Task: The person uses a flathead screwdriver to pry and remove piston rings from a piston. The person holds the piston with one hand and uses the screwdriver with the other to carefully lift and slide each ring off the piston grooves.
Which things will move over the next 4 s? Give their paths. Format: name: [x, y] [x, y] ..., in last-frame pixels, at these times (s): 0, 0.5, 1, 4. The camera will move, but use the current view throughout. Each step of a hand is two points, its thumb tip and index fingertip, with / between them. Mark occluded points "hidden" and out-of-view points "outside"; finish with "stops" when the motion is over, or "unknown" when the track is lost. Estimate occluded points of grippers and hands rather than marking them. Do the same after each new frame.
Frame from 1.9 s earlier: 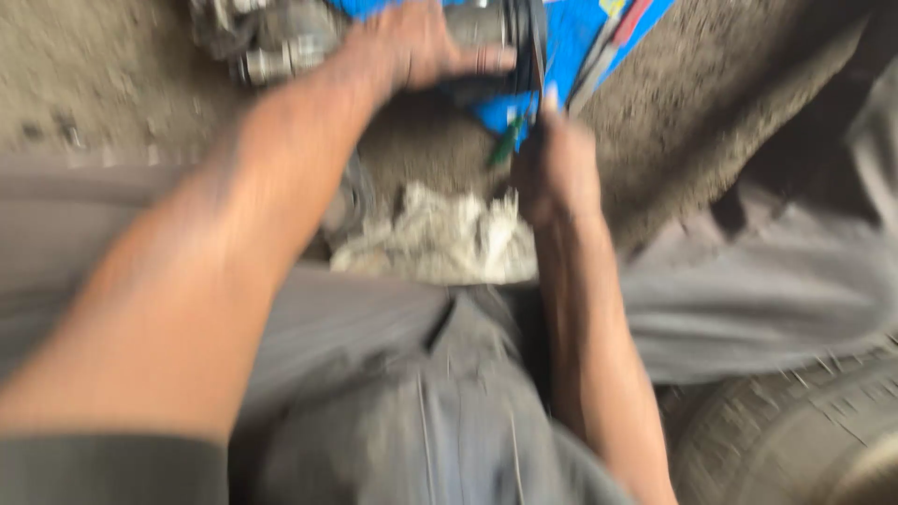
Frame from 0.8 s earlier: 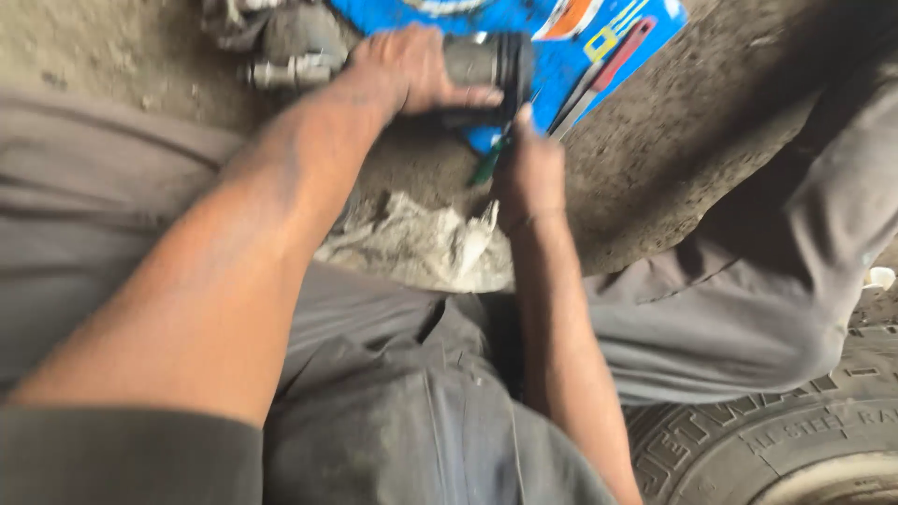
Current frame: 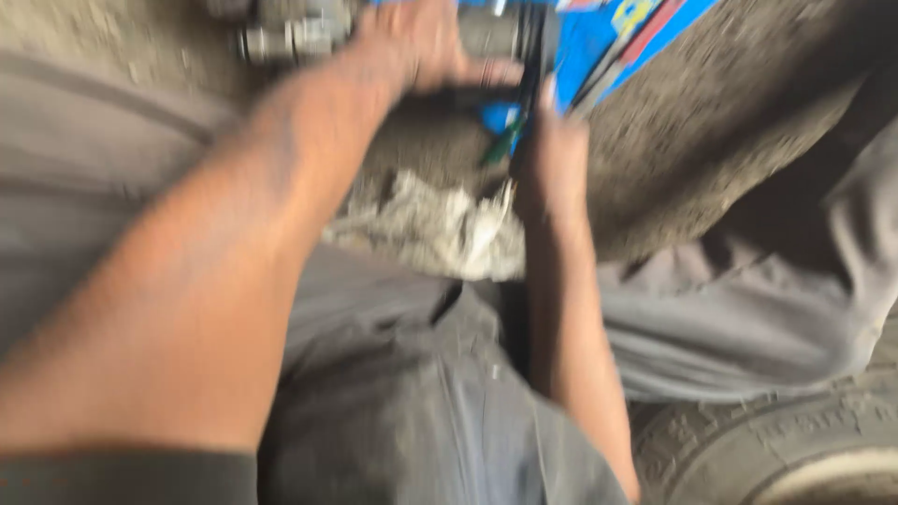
right hand: [550, 93]/[523, 137] [549, 98]/[527, 139] [556, 93]/[526, 129] [538, 105]/[551, 38]

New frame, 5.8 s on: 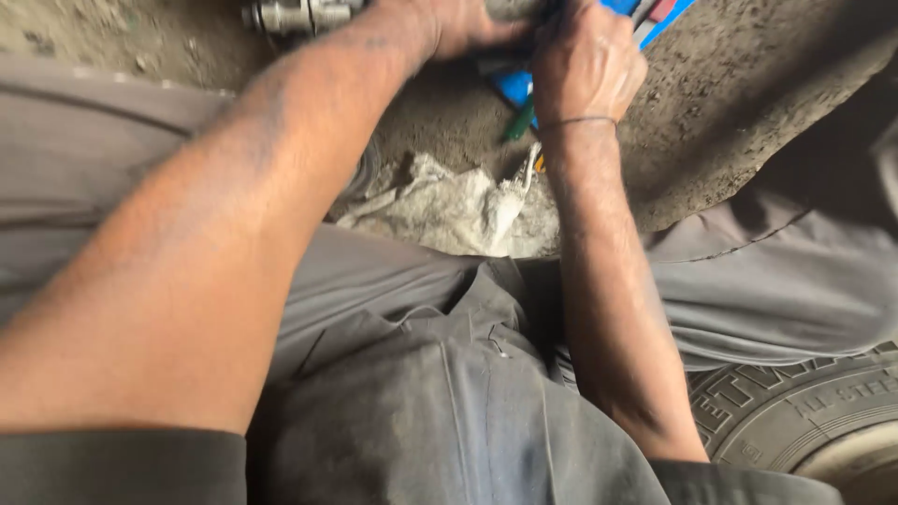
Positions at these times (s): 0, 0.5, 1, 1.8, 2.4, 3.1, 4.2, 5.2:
metal piston with connecting rod: [505, 14] [500, 20] [503, 21] [496, 51] [488, 45] [484, 19] [473, 10] [490, 17]
thin orange blade tool: hidden [559, 27] [656, 38] [590, 43] [585, 45] outside hidden outside
left hand: [536, 41]/[491, 13] [534, 56]/[469, 13] [539, 70]/outside [560, 4]/outside outside outside outside outside
right hand: [556, 19]/outside [560, 78]/outside [620, 98]/[633, 77] [576, 87]/[584, 73] [565, 110]/[600, 66] [537, 89]/[560, 20] [536, 64]/outside [542, 51]/outside

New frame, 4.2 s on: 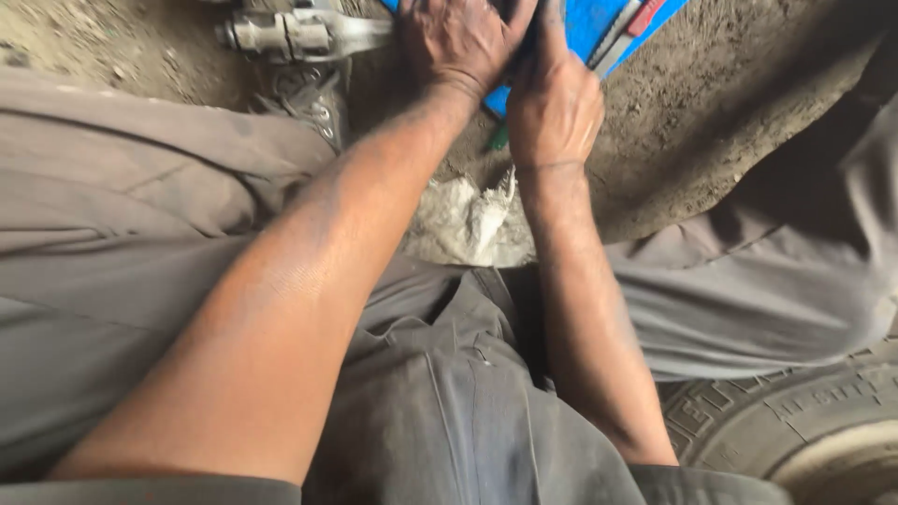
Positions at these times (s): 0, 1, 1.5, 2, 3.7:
metal piston with connecting rod: [470, 25] [489, 38] [486, 24] [485, 52] [488, 38]
thin orange blade tool: hidden [555, 21] [554, 27] [553, 32] [563, 62]
left hand: [521, 0]/[483, 14] outside outside/[502, 2] outside outside/[486, 20]
right hand: [533, 85]/[548, 19] [539, 79]/[558, 1] outside [550, 103]/[551, 32] [550, 154]/[569, 98]

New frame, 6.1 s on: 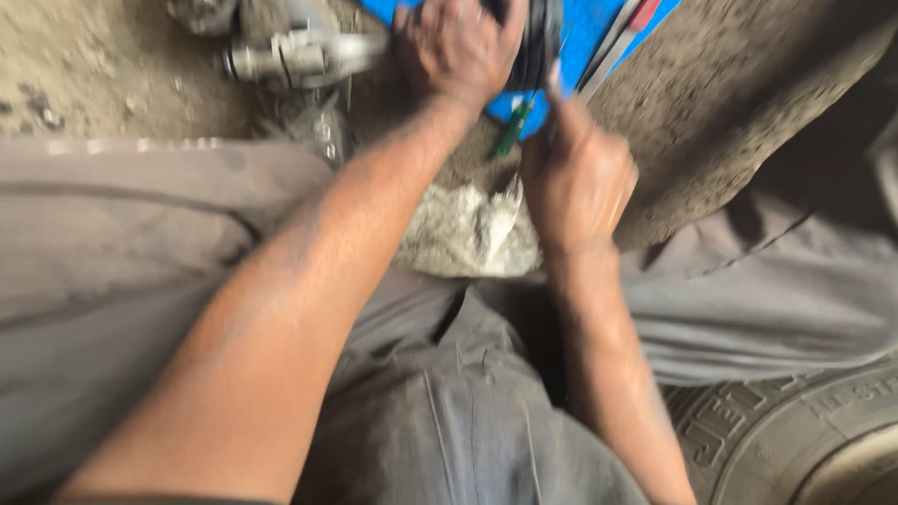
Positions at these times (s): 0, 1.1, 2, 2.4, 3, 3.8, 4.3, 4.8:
metal piston with connecting rod: hidden [487, 33] [480, 46] [480, 48] [479, 50] [480, 36] [475, 49] hidden
thin orange blade tool: [549, 45] hidden [544, 57] [548, 40] [542, 66] [541, 56] [541, 49] [559, 45]
right hand: [543, 120]/[550, 70] [552, 43]/[555, 36] [537, 129]/[551, 59] [540, 130]/[551, 67] [547, 129]/[544, 73] [544, 84]/[552, 24] [543, 120]/[549, 60] [552, 95]/[550, 49]

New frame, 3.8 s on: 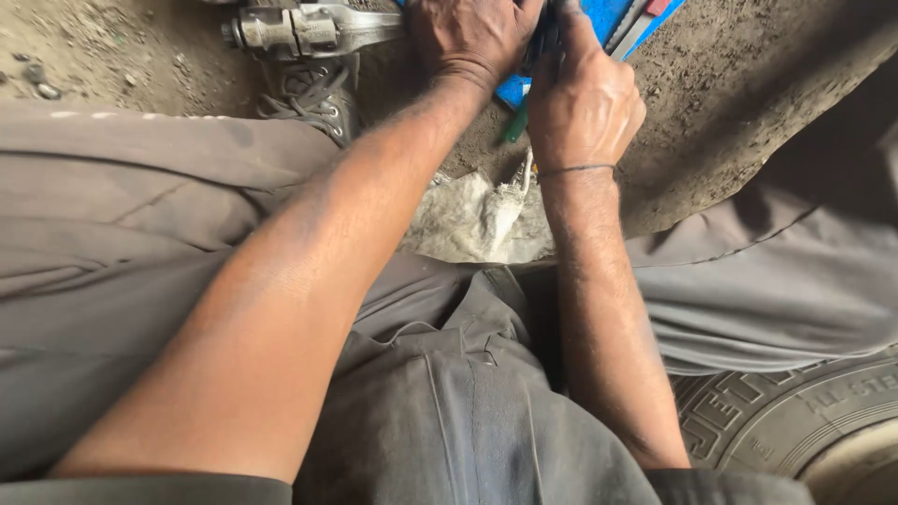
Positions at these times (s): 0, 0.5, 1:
thin orange blade tool: [548, 40] [548, 33] [566, 28]
right hand: [550, 69]/[559, 7] [547, 107]/[555, 44] [557, 81]/[557, 33]

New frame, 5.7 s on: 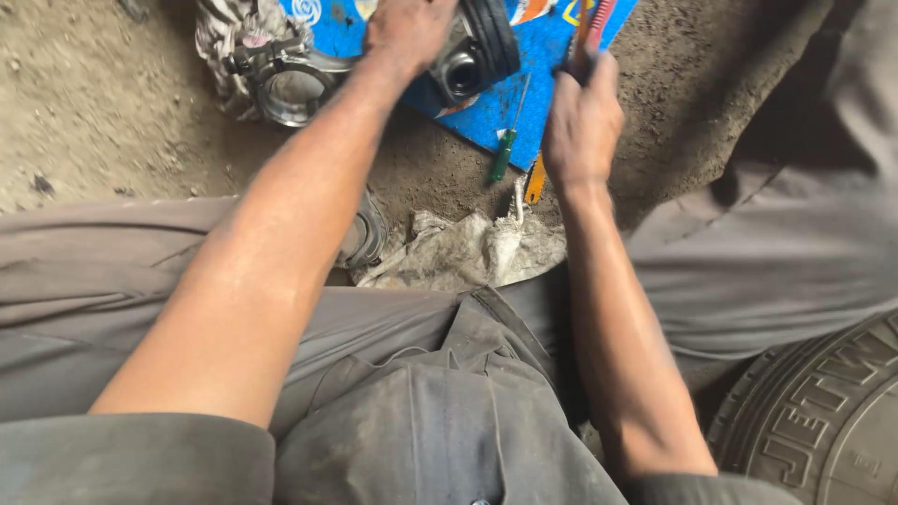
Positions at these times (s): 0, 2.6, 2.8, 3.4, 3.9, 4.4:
thin orange blade tool: [581, 36] [547, 41] [536, 59] [519, 32] [495, 37] outside
right hand: [568, 80]/[573, 63] [521, 66]/[531, 63] [524, 77]/[524, 60] [518, 94]/[533, 52] [485, 121]/[504, 59] [488, 86]/[508, 26]

